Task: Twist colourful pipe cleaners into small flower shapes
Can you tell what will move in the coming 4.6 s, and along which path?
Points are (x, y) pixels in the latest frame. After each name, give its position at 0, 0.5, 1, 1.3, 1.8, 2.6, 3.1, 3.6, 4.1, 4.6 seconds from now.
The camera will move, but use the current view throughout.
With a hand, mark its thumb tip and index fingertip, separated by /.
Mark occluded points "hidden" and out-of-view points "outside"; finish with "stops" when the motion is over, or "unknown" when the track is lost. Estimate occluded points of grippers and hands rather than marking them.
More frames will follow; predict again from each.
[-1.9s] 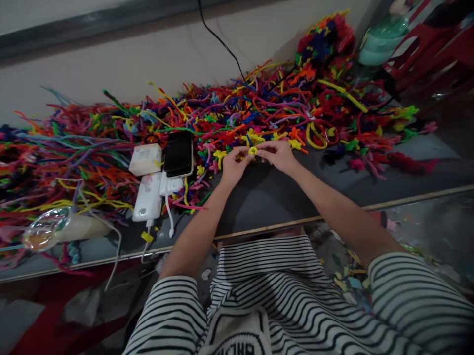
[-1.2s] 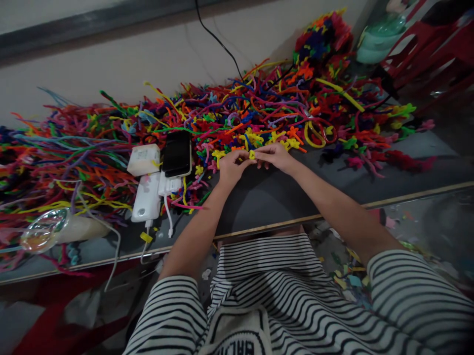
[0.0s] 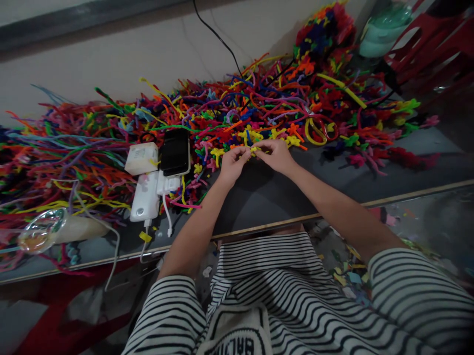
left hand: (252, 149)/(250, 155) (194, 138)/(179, 133) (191, 140)/(170, 139) (203, 137)/(178, 127) (237, 136)/(233, 140) (254, 149)/(255, 151) (254, 148)/(255, 150) (252, 149)/(252, 151) (254, 147)/(254, 153) (254, 146)/(252, 149)
right hand: (252, 151)/(251, 151) (254, 145)/(253, 145) (254, 149)/(252, 148) (253, 149)/(250, 149) (254, 147)/(253, 144) stops

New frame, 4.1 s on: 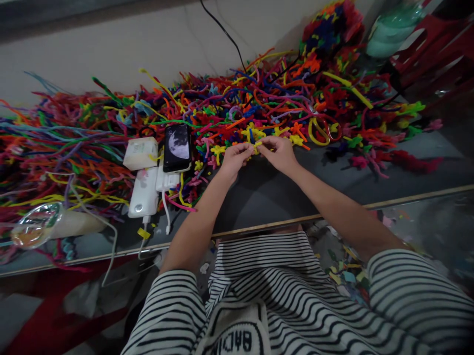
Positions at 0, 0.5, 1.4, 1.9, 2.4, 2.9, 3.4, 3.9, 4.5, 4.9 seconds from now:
left hand: (256, 145)/(255, 152) (256, 144)/(254, 147) (255, 144)/(255, 148) (256, 144)/(253, 149) (254, 142)/(253, 148) (255, 147)/(254, 148) (253, 145)/(254, 152) (255, 146)/(253, 144) (248, 139)/(246, 137) (249, 140)/(246, 136)
right hand: (253, 145)/(256, 146) (254, 144)/(257, 145) (253, 143)/(255, 145) (255, 145)/(253, 146) (254, 146)/(252, 144) (254, 144)/(252, 144) (256, 149)/(254, 148) (253, 146)/(256, 152) (253, 145)/(257, 149) (256, 144)/(255, 136)

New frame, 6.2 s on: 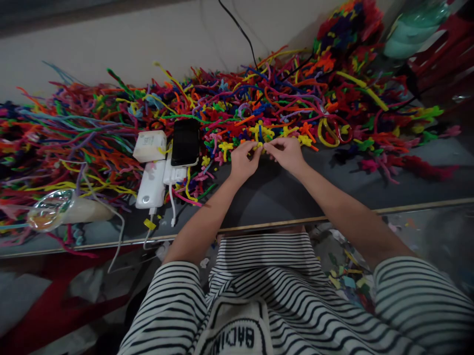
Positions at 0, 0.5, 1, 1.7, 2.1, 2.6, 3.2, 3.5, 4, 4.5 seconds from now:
left hand: (264, 145)/(262, 150) (262, 142)/(259, 146) (265, 145)/(261, 150) (256, 136)/(255, 142) (259, 137)/(256, 151) (264, 141)/(257, 154) (262, 140)/(260, 148) (264, 143)/(266, 146) (261, 147)/(264, 146) (261, 146)/(262, 148)

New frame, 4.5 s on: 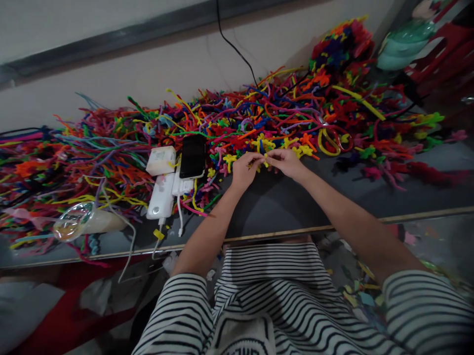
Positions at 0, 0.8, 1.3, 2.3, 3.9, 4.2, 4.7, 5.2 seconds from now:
flat black device: hidden hidden hidden hidden (176, 148) (177, 146) (160, 156) (162, 163)
left hand: (263, 158)/(264, 160) (268, 159)/(263, 154) (262, 157)/(265, 155) (263, 158)/(264, 157) (192, 154)/(180, 146) (207, 157)/(186, 156) (175, 155)/(148, 156) (202, 148)/(187, 150)

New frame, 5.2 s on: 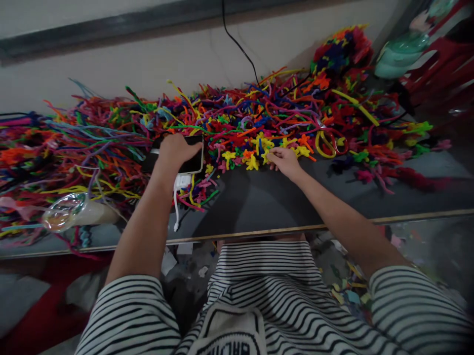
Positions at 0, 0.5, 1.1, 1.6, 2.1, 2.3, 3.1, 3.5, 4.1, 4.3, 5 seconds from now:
left hand: (201, 144)/(186, 145) (212, 157)/(191, 151) (270, 159)/(268, 151) (265, 158)/(266, 153) (262, 154)/(262, 149) (247, 145)/(229, 130) (270, 160)/(265, 145) (265, 158)/(265, 149) stops

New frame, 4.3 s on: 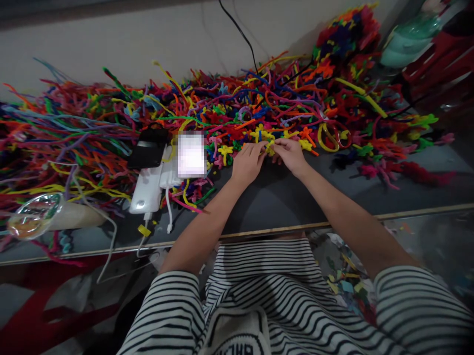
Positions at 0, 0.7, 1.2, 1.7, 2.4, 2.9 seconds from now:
left hand: (265, 152)/(267, 144) (264, 153)/(267, 144) (265, 153)/(268, 146) (239, 134)/(236, 128) (209, 144)/(185, 143) (209, 144)/(184, 143)

